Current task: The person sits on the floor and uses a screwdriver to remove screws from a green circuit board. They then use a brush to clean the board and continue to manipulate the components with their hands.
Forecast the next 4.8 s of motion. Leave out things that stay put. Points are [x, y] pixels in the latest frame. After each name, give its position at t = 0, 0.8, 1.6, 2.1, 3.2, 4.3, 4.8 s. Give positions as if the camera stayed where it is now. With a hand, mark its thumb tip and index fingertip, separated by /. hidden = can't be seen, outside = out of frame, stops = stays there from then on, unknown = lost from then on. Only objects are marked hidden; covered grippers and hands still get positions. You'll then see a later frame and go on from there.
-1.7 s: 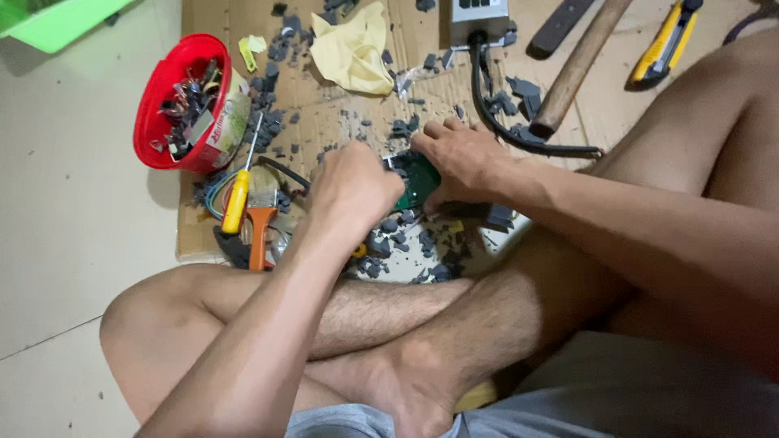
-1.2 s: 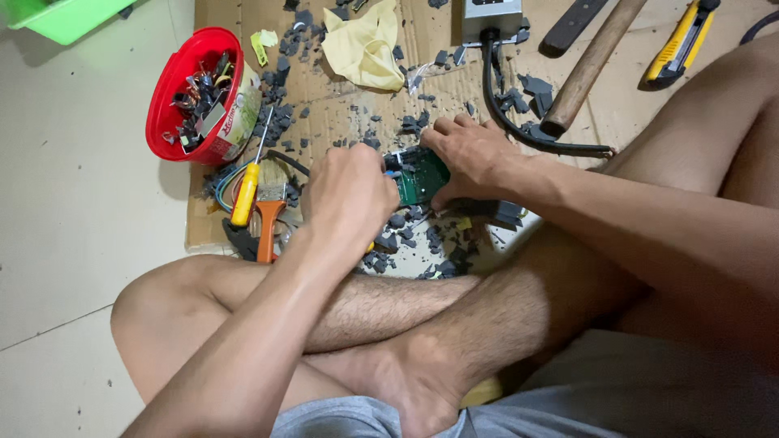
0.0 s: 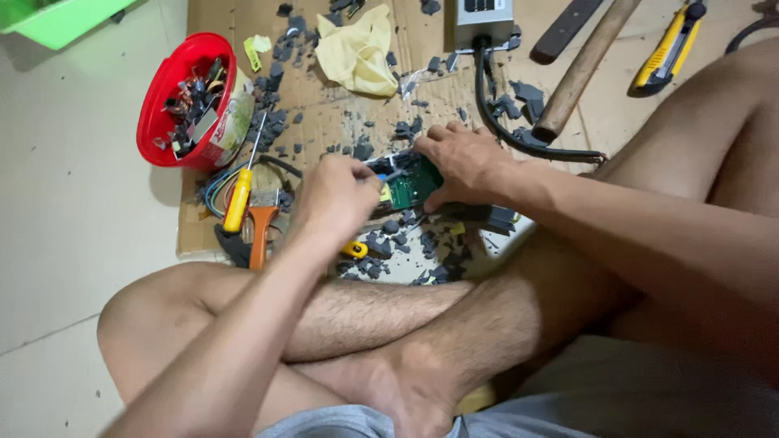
small clear-handled screwdriver: [382, 179] [389, 201] [380, 197] [389, 194] [388, 194] [386, 187] [387, 185]
left hand: [382, 193]/[389, 195] [376, 196]/[391, 205] [365, 196]/[381, 205] [375, 189]/[384, 194] [372, 192]/[382, 198] [376, 194]/[376, 194] [377, 200]/[379, 199]
right hand: [427, 212]/[421, 155] [422, 206]/[415, 149] [422, 208]/[417, 150] [422, 207]/[414, 147] [423, 208]/[417, 150] [404, 165]/[415, 151] [413, 161]/[419, 149]

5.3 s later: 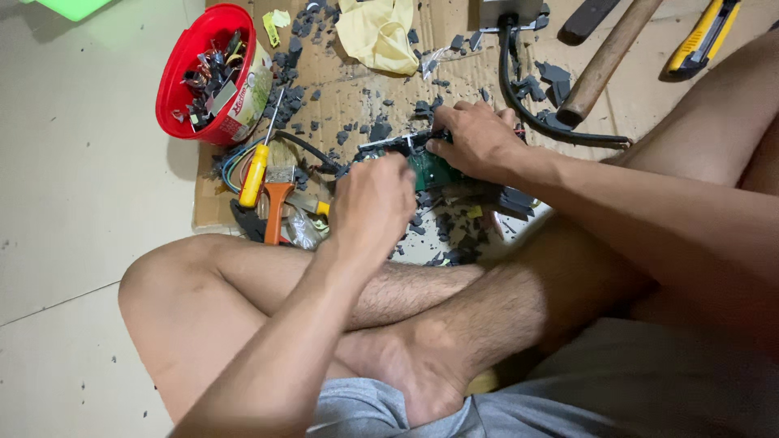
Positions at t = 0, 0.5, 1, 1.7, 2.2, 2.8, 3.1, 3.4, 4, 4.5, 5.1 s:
green circuit board: [431, 168] [429, 156] [429, 162] [434, 161] [430, 164] [430, 165] [434, 164] [439, 173] [438, 174] [436, 168] [442, 181]
small clear-handled screwdriver: [410, 158] [405, 165] [402, 165] hidden hidden [414, 155] [403, 167] [373, 169] [380, 158] [381, 154] [372, 180]
left hand: [411, 188]/[414, 190] [400, 183]/[395, 178] [396, 171]/[390, 180] [415, 179]/[410, 170] [413, 182]/[399, 160] [409, 175]/[407, 162] [405, 185]/[409, 174] [375, 177]/[367, 168] [374, 178]/[375, 172] [382, 175]/[381, 175] [382, 229]/[371, 190]
right hand: [433, 141]/[438, 131] [419, 172]/[437, 137] [423, 193]/[439, 135] [424, 194]/[446, 148] [425, 200]/[447, 149] [420, 200]/[449, 153] [412, 192]/[448, 153] [430, 126]/[442, 133] [426, 139]/[435, 145] [432, 141]/[443, 158] [437, 154]/[450, 141]

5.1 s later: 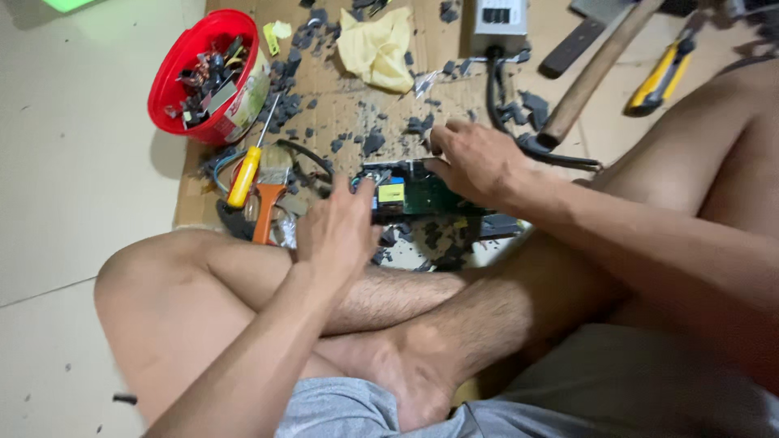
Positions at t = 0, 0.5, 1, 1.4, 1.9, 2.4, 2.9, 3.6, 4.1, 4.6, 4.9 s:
green circuit board: [432, 192] [441, 188] [427, 169] [448, 155] [434, 150] [430, 151] [426, 148] stops
small clear-handled screwdriver: [369, 185] [371, 188] [345, 175] [342, 182] [375, 196] hidden hidden [372, 179] [378, 177] [370, 182] [365, 184]
left hand: [376, 233]/[367, 195] [368, 214]/[366, 194] [346, 189]/[343, 172] [339, 197]/[341, 177] [367, 209]/[367, 207] [365, 211]/[373, 197] [375, 202]/[379, 193] [359, 190]/[367, 178] [367, 190]/[365, 180] [369, 200]/[372, 189] [369, 195]/[372, 183]
right hand: [428, 167]/[441, 155] [417, 195]/[413, 219] [413, 165]/[421, 179] [447, 161]/[457, 161] [425, 158]/[433, 147] [400, 186]/[439, 156] [395, 183]/[446, 149] [394, 177]/[433, 141] [402, 180]/[434, 150] [399, 181]/[430, 149] [395, 175]/[425, 148]

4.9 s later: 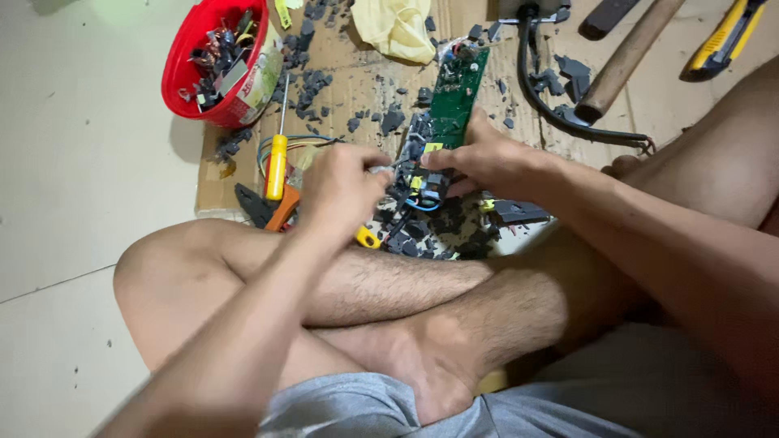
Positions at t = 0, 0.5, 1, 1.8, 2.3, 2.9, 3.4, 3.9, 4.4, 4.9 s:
small clear-handled screwdriver: [383, 169] [380, 169] [390, 154] [402, 159] [404, 156] [401, 172] [406, 167] [388, 159] [389, 171] [391, 178]
left hand: [388, 181]/[391, 168] [391, 185]/[393, 171] [388, 169]/[392, 156] [406, 194]/[401, 179] [392, 201]/[397, 184] [390, 184]/[391, 180] [402, 178]/[409, 166] [387, 171]/[388, 155] [386, 182]/[388, 169] [390, 187]/[392, 174]
right hand: [415, 159]/[448, 127] [422, 158]/[449, 126] [414, 157]/[444, 118] [407, 150]/[468, 123] [412, 152]/[465, 130] [423, 161]/[481, 109] [420, 161]/[482, 109] [427, 148]/[454, 105] [415, 154]/[427, 143] [428, 141]/[425, 139]

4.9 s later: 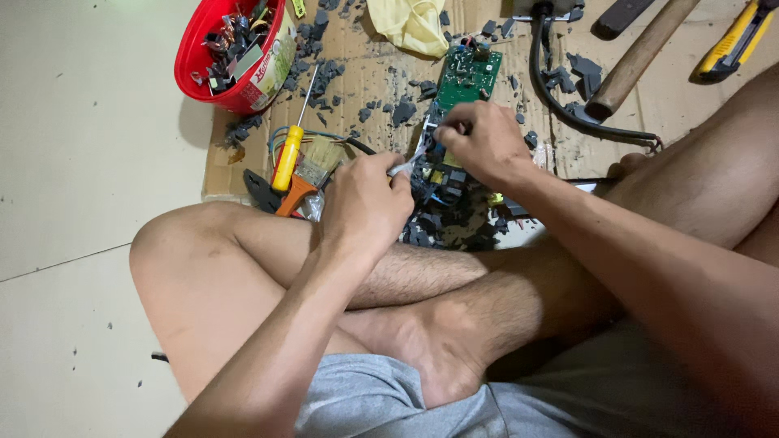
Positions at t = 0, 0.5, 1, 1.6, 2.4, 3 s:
green circuit board: [450, 119] [453, 120] [450, 121] [444, 114] [427, 123] [434, 127]
small clear-handled screwdriver: [403, 167] [419, 133] [407, 136] [394, 140] [380, 157] [398, 146]
left hand: [402, 175]/[404, 163] [405, 164]/[409, 154] [408, 148]/[401, 139] [384, 142]/[394, 133] [376, 169]/[381, 159] [371, 161]/[381, 167]
right hand: [439, 134]/[435, 132] [458, 134]/[483, 130] [427, 155]/[474, 119] [423, 147]/[463, 109] [403, 167]/[438, 141] [419, 167]/[447, 146]

